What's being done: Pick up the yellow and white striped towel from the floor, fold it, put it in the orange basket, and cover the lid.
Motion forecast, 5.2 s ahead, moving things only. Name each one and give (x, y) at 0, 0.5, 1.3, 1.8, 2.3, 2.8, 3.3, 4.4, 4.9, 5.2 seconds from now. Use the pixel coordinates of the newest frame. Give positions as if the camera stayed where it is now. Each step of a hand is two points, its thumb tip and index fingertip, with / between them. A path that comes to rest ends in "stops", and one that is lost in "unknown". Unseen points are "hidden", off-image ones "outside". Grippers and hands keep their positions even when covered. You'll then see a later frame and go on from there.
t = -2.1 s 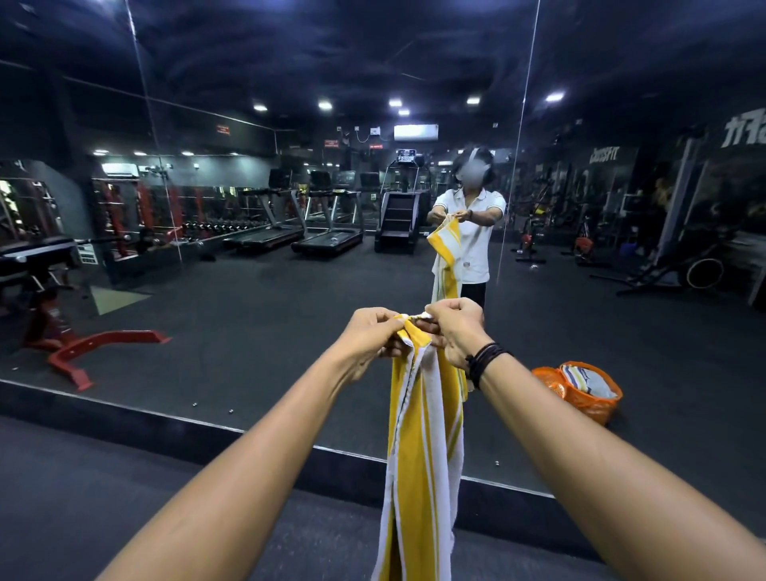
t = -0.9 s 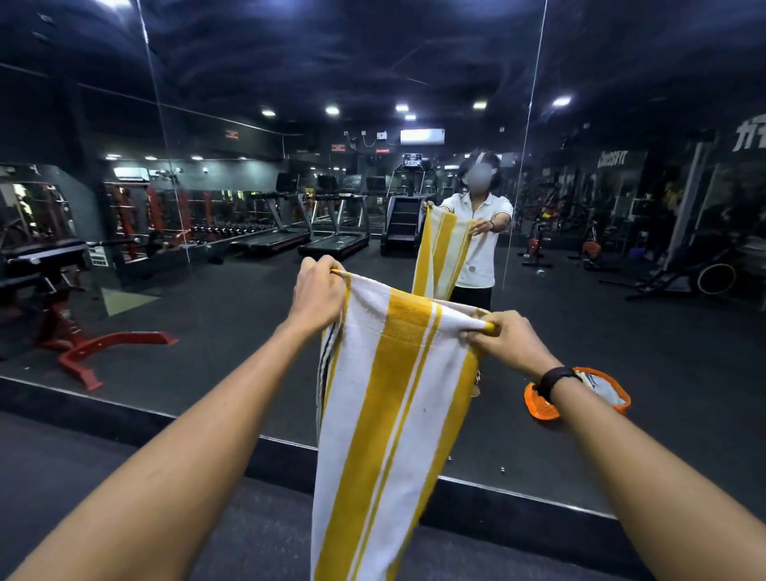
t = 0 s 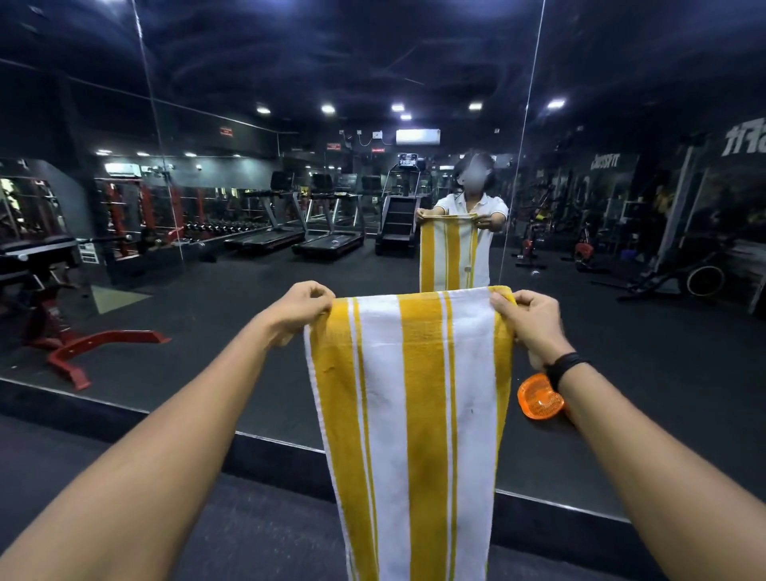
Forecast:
yellow and white striped towel: (410, 431) (411, 449) (413, 408) (439, 404) (432, 399) (440, 419) (431, 414) (427, 433) (440, 427) (440, 432)
left hand: (333, 306)/(341, 307) (410, 312)/(406, 305) (412, 311)/(403, 312) (428, 251)/(430, 264) (375, 228)/(406, 251) (417, 323)/(425, 331) (394, 279)/(423, 311) (412, 326)/(387, 305) (420, 318)/(415, 289) (418, 302)/(410, 285)
right hand: (486, 297)/(493, 312) (413, 305)/(422, 318) (444, 274)/(446, 262) (467, 267)/(477, 250) (445, 301)/(441, 286) (458, 269)/(455, 271) (436, 313)/(437, 299) (441, 323)/(435, 310) (454, 315)/(455, 305) (461, 334)/(469, 309)

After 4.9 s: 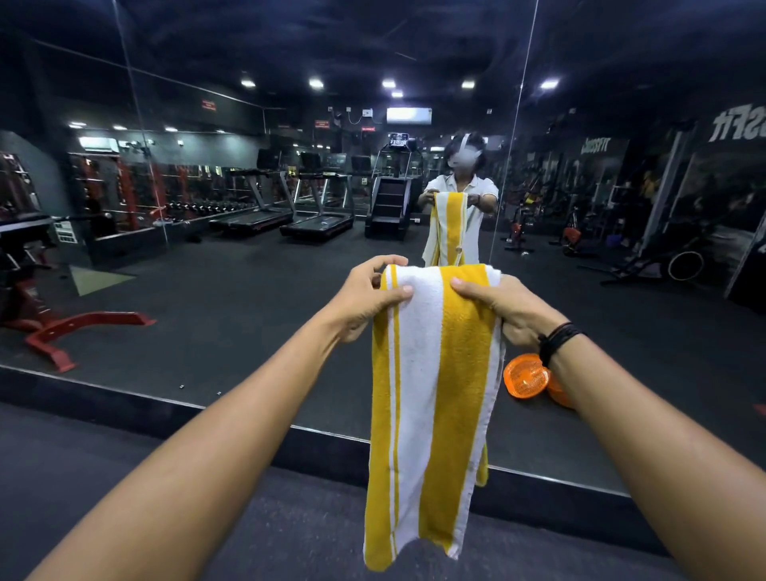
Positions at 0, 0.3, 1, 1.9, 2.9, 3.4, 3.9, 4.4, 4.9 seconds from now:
yellow and white striped towel: (431, 401) (430, 406) (451, 373) (455, 371) (437, 387) (415, 351) (425, 346) (460, 370) (569, 430)
left hand: (412, 294)/(406, 265) (410, 278)/(402, 262) (425, 309)/(417, 293) (422, 349)/(420, 335) (405, 344)/(393, 288) (397, 296)/(386, 280) (383, 272)/(374, 263) (360, 321)/(344, 308) (479, 371)/(464, 346)
right hand: (446, 291)/(447, 282) (453, 310)/(461, 286) (456, 252)/(478, 260) (474, 247)/(474, 256) (446, 314)/(458, 288) (458, 296)/(466, 285) (444, 306)/(449, 283) (449, 319)/(472, 306) (583, 379)/(619, 376)

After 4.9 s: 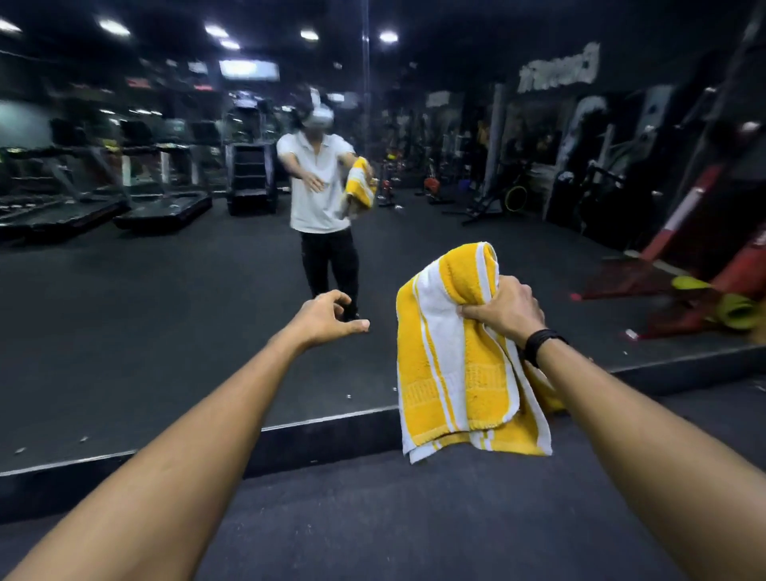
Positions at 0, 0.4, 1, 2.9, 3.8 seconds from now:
yellow and white striped towel: (464, 357) outside outside outside outside
left hand: (381, 328)/(362, 308) (655, 424)/(623, 387) outside outside outside
right hand: (467, 310)/(492, 301) outside outside outside outside

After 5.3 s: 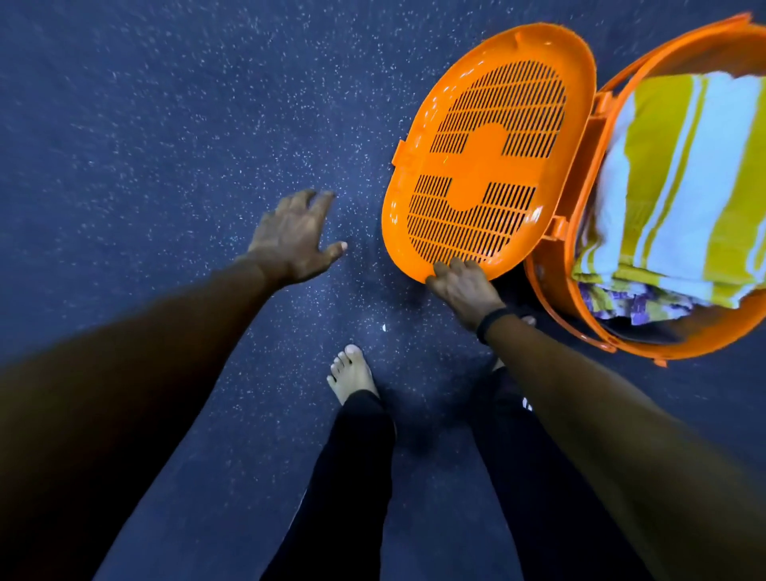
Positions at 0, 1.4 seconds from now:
orange slotted basket lid: (485, 158) outside
left hand: (345, 241)/(328, 183) outside
right hand: (455, 288)/(436, 277) (717, 343)/outside

